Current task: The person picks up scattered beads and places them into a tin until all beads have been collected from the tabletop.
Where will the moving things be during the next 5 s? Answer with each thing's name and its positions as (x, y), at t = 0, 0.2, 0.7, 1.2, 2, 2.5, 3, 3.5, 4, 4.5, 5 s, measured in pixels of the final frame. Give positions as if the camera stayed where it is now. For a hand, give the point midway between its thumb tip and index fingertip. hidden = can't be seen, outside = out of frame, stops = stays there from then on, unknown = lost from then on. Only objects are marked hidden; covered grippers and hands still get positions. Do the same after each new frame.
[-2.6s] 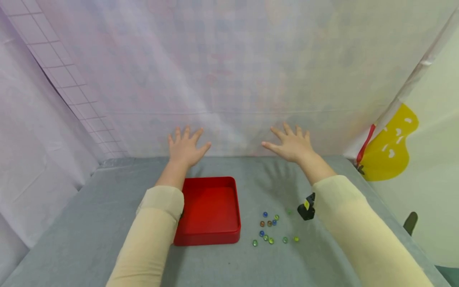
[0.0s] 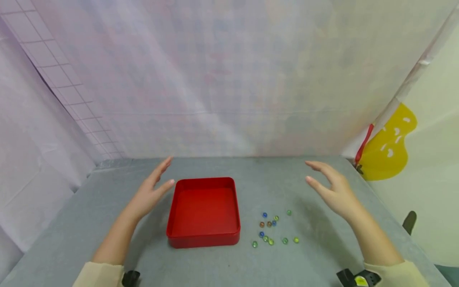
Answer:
left hand: (182, 168) (179, 171) (178, 184) (179, 195) (183, 206) stops
right hand: (310, 169) (311, 174) (304, 186) (299, 198) (293, 207) (293, 209) (293, 210) (293, 211) (294, 212) (295, 210) (291, 210)

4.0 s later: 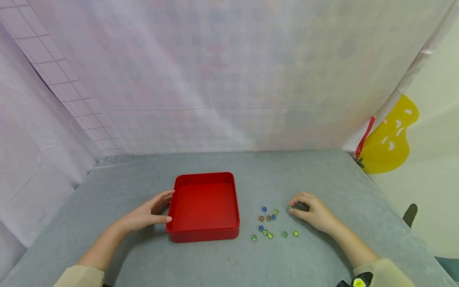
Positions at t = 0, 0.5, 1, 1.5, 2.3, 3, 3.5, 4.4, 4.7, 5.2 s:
green glass bead: (290, 208) (289, 207) (285, 204) (279, 201) (265, 194) (253, 189) (245, 189) (234, 194) (230, 195) (225, 200)
right hand: (293, 207) (294, 205) (290, 204) (284, 201) (271, 193) (259, 189) (251, 189) (240, 194) (236, 195) (232, 199)

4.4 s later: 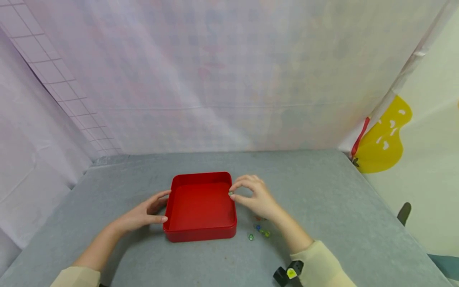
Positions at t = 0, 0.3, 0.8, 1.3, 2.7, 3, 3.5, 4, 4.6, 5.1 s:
green glass bead: (231, 193) (227, 194) (222, 199) (220, 202) (218, 216) stops
right hand: (237, 193) (234, 194) (229, 198) (227, 203) (225, 203) (226, 202) (230, 201) (235, 201) (245, 200) (253, 198)

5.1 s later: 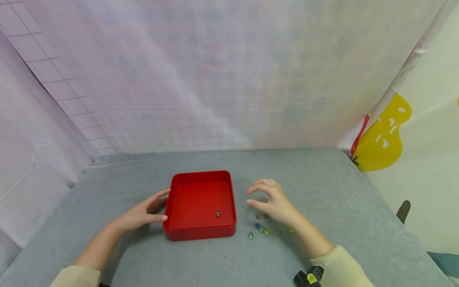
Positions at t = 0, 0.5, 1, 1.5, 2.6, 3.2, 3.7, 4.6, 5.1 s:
right hand: (253, 197) (263, 197) (271, 196) (275, 198) (278, 204) stops

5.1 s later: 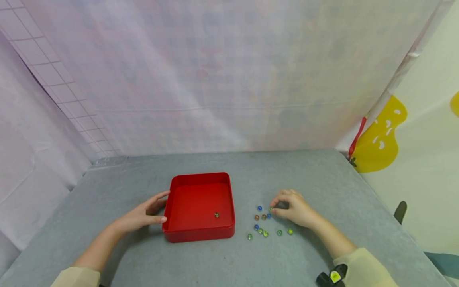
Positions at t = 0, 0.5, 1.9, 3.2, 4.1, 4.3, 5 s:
yellow-green glass bead: (271, 210) (269, 206) (259, 199) (238, 197) (228, 199) (226, 200) (223, 201)
right hand: (277, 208) (275, 205) (264, 198) (244, 196) (235, 198) (233, 199) (231, 200)

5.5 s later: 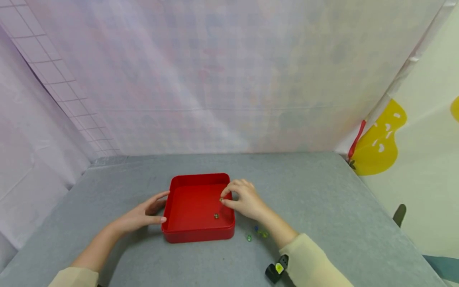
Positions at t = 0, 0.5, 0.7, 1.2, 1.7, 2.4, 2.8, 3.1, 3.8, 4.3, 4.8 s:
yellow-green glass bead: (221, 199) (220, 200) (220, 200) (217, 211) stops
right hand: (228, 199) (227, 199) (227, 199) (228, 198) (229, 199) (235, 199) (240, 199) (243, 200) (251, 203) (258, 204) (262, 204)

